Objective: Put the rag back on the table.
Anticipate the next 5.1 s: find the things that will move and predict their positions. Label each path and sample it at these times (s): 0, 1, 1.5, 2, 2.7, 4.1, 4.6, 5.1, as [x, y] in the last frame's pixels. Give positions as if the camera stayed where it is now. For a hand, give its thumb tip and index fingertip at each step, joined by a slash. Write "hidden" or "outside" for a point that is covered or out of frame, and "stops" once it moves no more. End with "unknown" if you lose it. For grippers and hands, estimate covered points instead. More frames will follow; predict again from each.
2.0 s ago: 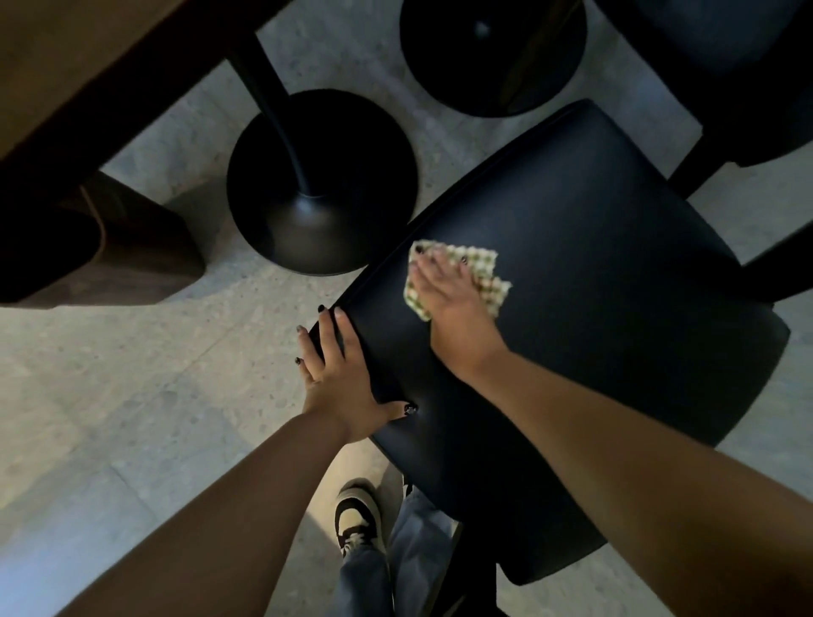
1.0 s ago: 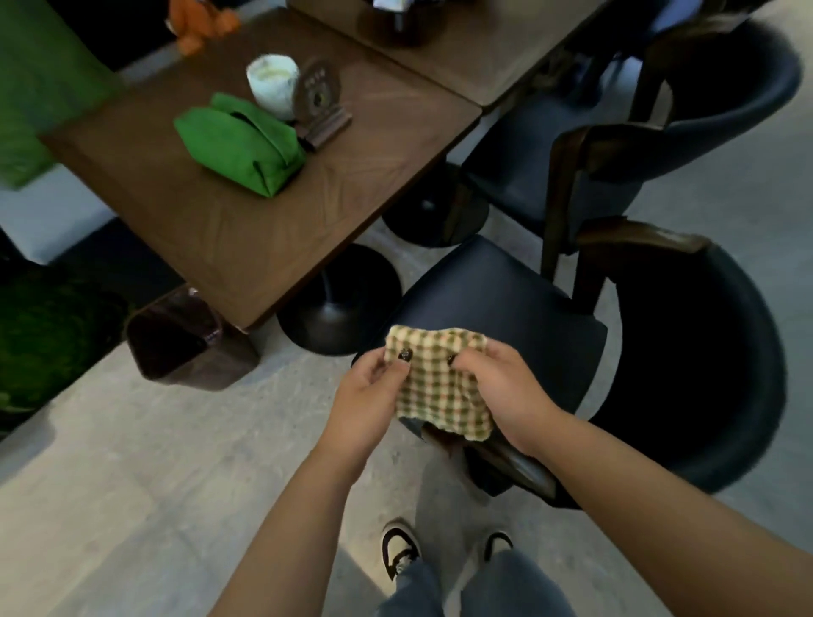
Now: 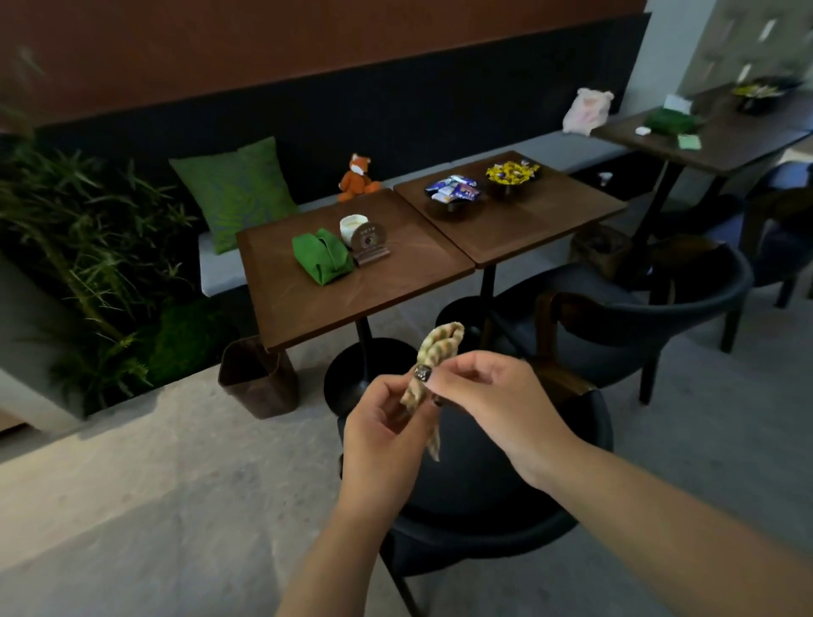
checkered rag: [432, 375] [555, 613] [673, 548] outside outside [589, 379] [563, 404] [550, 379]
black chair with wooden armrests: [476, 477] [476, 477] [476, 477] [476, 477] [476, 477] [479, 446] [501, 430] [511, 419]
left hand: [438, 397]/[436, 385] [488, 576]/[520, 581] [507, 529]/[534, 509] [516, 476]/[551, 477] [724, 602]/[677, 513] [567, 378]/[565, 375] [561, 384]/[553, 368] [562, 384]/[556, 368]
right hand: [424, 373]/[422, 373] [559, 548]/[548, 505] [762, 468]/[753, 468] outside [669, 548]/[667, 507] [587, 384]/[577, 373] [567, 404]/[556, 404] [550, 376]/[539, 378]

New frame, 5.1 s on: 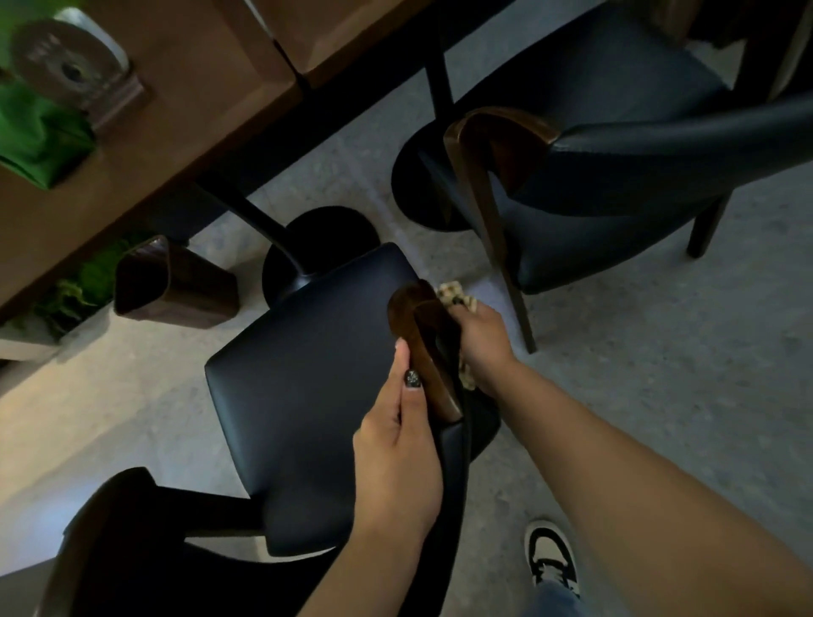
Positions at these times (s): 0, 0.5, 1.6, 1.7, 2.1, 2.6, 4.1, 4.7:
checkered rag: [457, 312] [396, 240] hidden hidden hidden hidden hidden hidden
black chair with wooden armrests: [311, 452] [263, 503] outside stops
left hand: [408, 382]/[406, 338] [373, 423]/[402, 457] unknown
right hand: [455, 307]/[439, 310] [425, 186]/[401, 194] unknown

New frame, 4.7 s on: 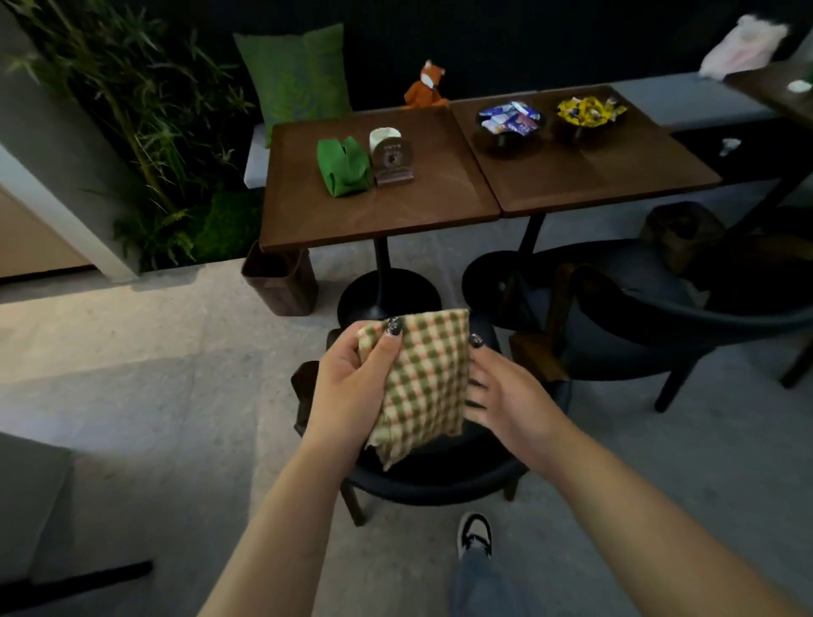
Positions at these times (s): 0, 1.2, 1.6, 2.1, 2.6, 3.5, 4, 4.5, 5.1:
checkered rag: [419, 379] [487, 441] [484, 425] [474, 378] [462, 347] [440, 245] [470, 161] [451, 195] [423, 191]
black chair with wooden armrests: [438, 452] [445, 433] [443, 425] [434, 396] [420, 382] stops
left hand: [395, 326]/[406, 329] [422, 450]/[394, 456] [421, 441]/[385, 453] [416, 392]/[387, 397] [406, 367]/[383, 373] [419, 260]/[406, 249] [438, 123]/[454, 131] [420, 170]/[427, 180] [415, 195]/[399, 178]
right hand: [470, 343]/[444, 341] [476, 424]/[491, 428] [481, 413]/[496, 422] [475, 363]/[481, 365] [460, 332]/[466, 335] [443, 235]/[444, 235] [483, 137]/[472, 139] [463, 166]/[461, 176] [442, 190]/[445, 173]

